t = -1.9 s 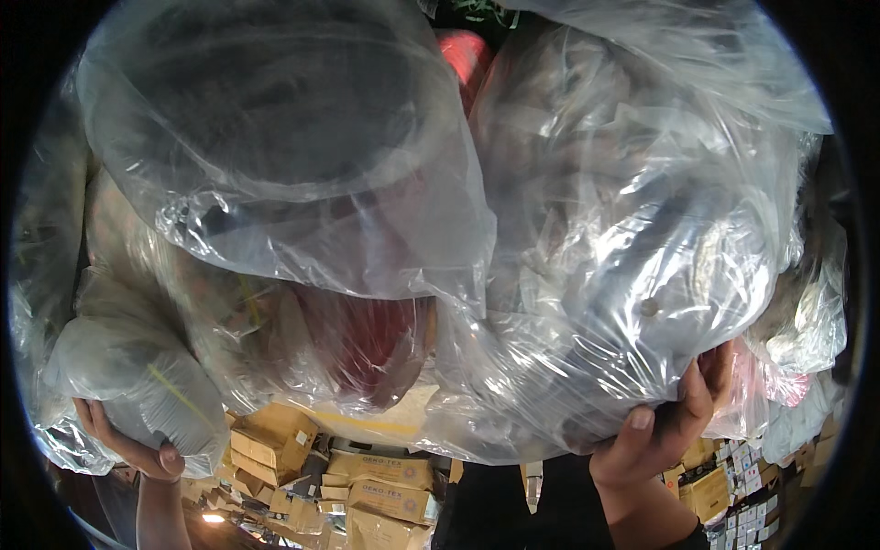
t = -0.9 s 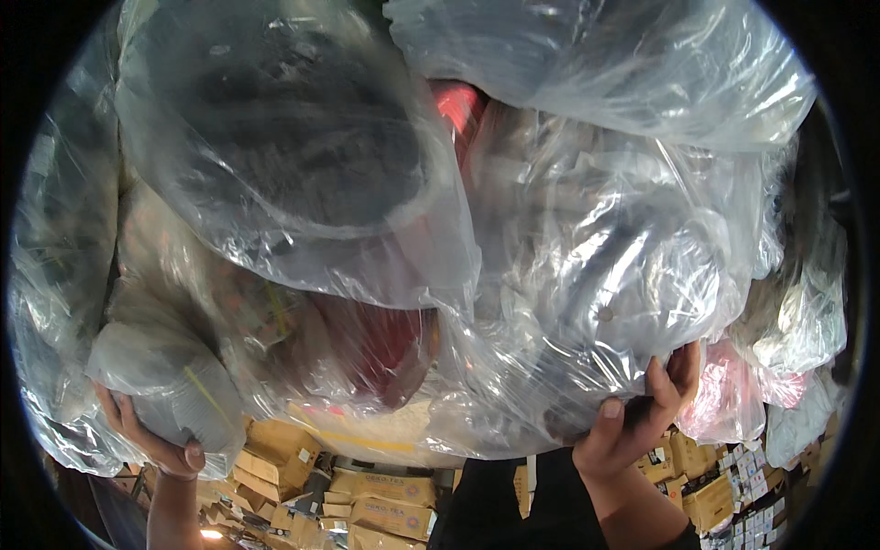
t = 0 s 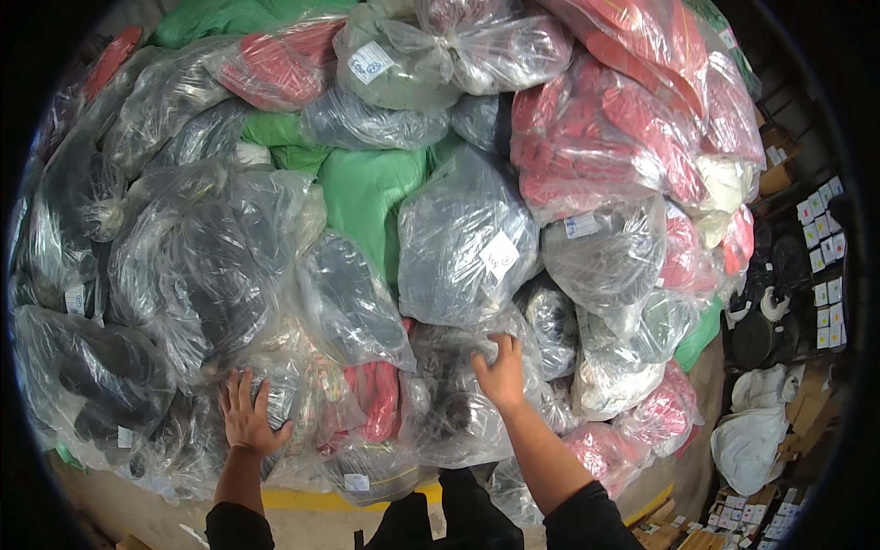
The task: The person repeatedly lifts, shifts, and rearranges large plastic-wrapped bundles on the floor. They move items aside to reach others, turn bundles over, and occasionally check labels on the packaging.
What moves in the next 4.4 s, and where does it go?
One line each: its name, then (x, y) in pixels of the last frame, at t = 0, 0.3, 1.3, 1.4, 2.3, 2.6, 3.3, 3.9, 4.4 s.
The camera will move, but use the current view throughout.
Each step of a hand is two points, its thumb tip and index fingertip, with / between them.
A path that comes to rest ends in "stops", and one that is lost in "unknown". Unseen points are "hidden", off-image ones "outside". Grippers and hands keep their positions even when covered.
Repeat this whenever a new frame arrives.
clear plastic bag of dark gray parts: (465, 241) (469, 233) (507, 224) (512, 226) (548, 320) (579, 413) (550, 547) (588, 506) (612, 441)
left hand: (282, 424)/(263, 382) (285, 429)/(266, 387) (292, 429)/(268, 384) (291, 428)/(269, 383) (289, 420)/(267, 377) (284, 416)/(264, 375) (357, 517)/(359, 497) (492, 495)/(482, 477) (237, 397)/(217, 361)
right hand: (477, 355)/(492, 338) (411, 273)/(414, 254) (483, 320)/(483, 311) (483, 315)/(483, 304) (639, 456)/(643, 453) (681, 547)/(693, 538) outside (676, 516)/(671, 520) (629, 434)/(658, 423)

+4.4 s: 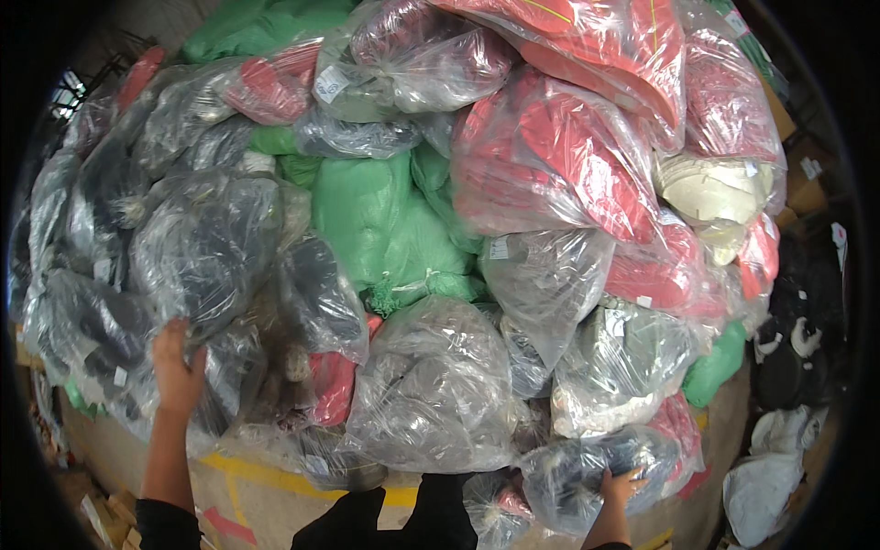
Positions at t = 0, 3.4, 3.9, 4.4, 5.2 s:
white handwritten label tag: hidden (436, 259) (462, 287) (470, 277) (473, 278)
left hand: (200, 355)/(187, 323) (422, 268)/(426, 270) (432, 276)/(434, 271) stops

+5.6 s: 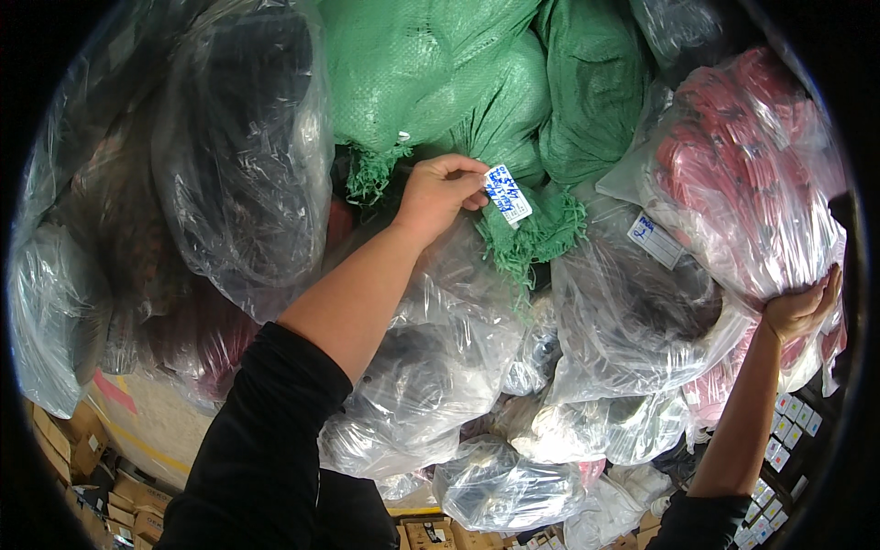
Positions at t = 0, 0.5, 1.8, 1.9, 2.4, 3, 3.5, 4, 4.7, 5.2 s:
clear plastic bag of red parts: (736, 179) (748, 182) (755, 179) (760, 183) (752, 184) (740, 187) (746, 202) (745, 209) (737, 208) (741, 203)
green woven sack: (594, 89) (594, 89) (582, 66) (583, 58) (593, 62) (586, 61) (583, 71) (588, 77) (583, 66) (580, 88)
white handwritten label tag: (507, 194) (519, 193) (521, 183) stops
left hand: (483, 177)/(489, 171) (531, 196)/(529, 162) (592, 164)/(595, 155) (593, 159)/(598, 150) (607, 165)/(606, 156) (613, 158)/(609, 153) (620, 160)/(622, 161) (625, 167)/(626, 168) (629, 155)/(635, 154) (657, 176)/(632, 176)
right hand: (825, 282)/(834, 262) (820, 289)/(834, 269) (818, 289)/(834, 266) (823, 276)/(835, 266) (830, 218)/(845, 258) (831, 234)/(838, 263) (838, 256)/(841, 280) (838, 258)/(840, 281) (838, 265)/(839, 280) (837, 259)/(839, 273)

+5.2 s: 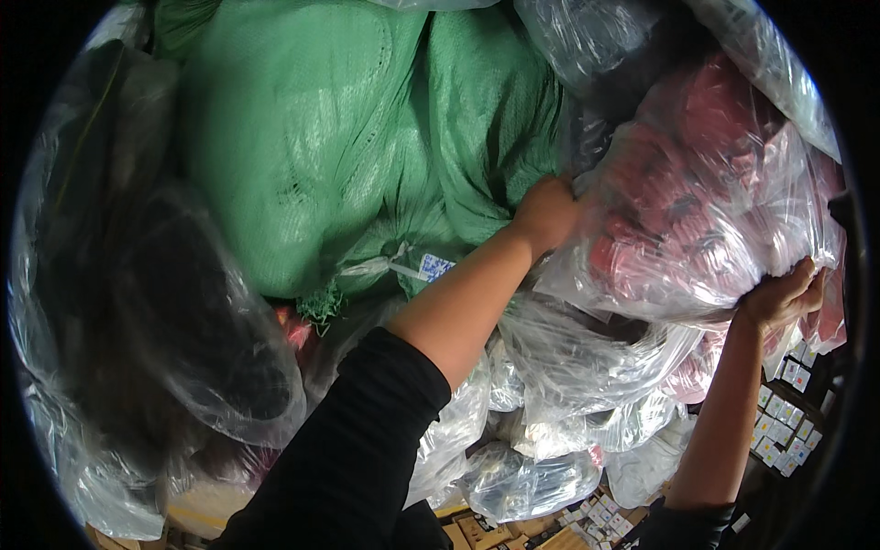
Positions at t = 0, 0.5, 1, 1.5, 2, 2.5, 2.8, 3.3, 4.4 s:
green woven sack: (495, 117) (500, 133) (502, 109) (510, 118) (513, 94) (495, 91) (488, 95) (494, 110) (495, 100)
left hand: (595, 195)/(571, 193) (573, 237)/(557, 227) (556, 205)/(572, 193) (562, 205)/(582, 183) (562, 192)/(565, 185) (547, 202)/(558, 185) (533, 203)/(547, 187) (518, 211)/(527, 203) (506, 220)/(524, 212)

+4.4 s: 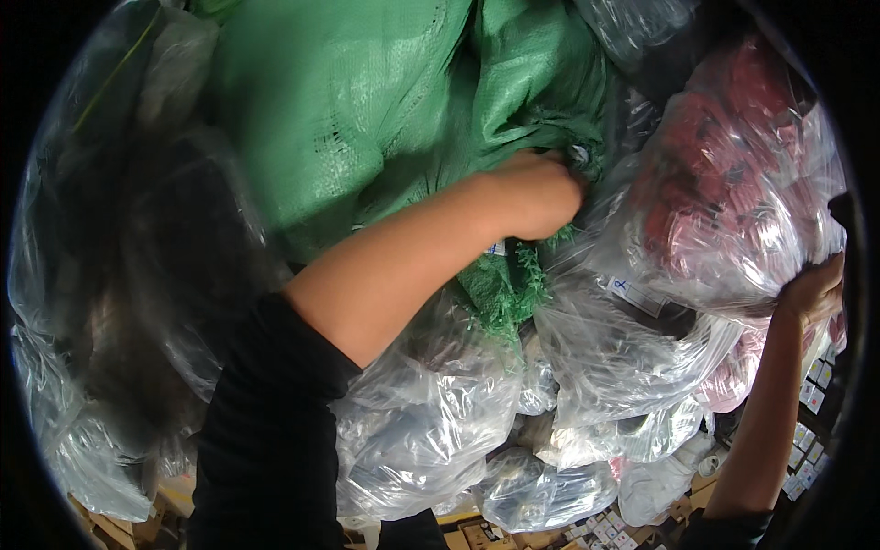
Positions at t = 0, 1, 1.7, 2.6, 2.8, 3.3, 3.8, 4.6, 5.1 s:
clear plastic bag of red parts: (722, 186) (740, 191) (741, 187) (737, 191) (735, 193) stops
left hand: (549, 204)/(566, 199) (530, 173)/(541, 158) (502, 166)/(521, 158) (575, 178)/(564, 171) (574, 185)/(565, 177) (590, 169)/(580, 169) (582, 175)/(573, 168) (580, 170)/(577, 164) (602, 179)/(571, 165)

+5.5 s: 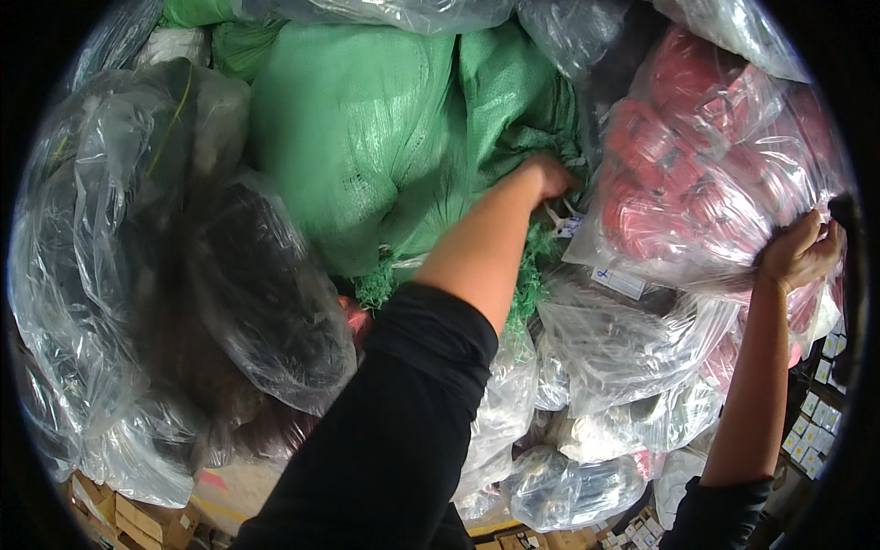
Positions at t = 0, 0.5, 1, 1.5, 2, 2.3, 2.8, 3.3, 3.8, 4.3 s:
clear plastic bag of red parts: (708, 172) (719, 168) (680, 138) (683, 134) (701, 201) (722, 165) (709, 151) (692, 178) stops
green woven sack: (520, 103) (528, 132) (481, 101) (489, 108) hidden hidden hidden hidden (495, 114) (502, 106)
left hand: (584, 186)/(568, 185) (583, 214)/(580, 214) (543, 165)/(539, 182) (550, 172)/(533, 191) unknown
right hand: (812, 204)/(827, 210) (810, 193)/(830, 198) (794, 168)/(815, 174) (792, 162)/(813, 163) (768, 181)/(812, 179) (747, 195)/(791, 175) (744, 203)/(780, 181) (439, 147)/(453, 144) (514, 156)/(534, 185) (545, 144)/(526, 157)

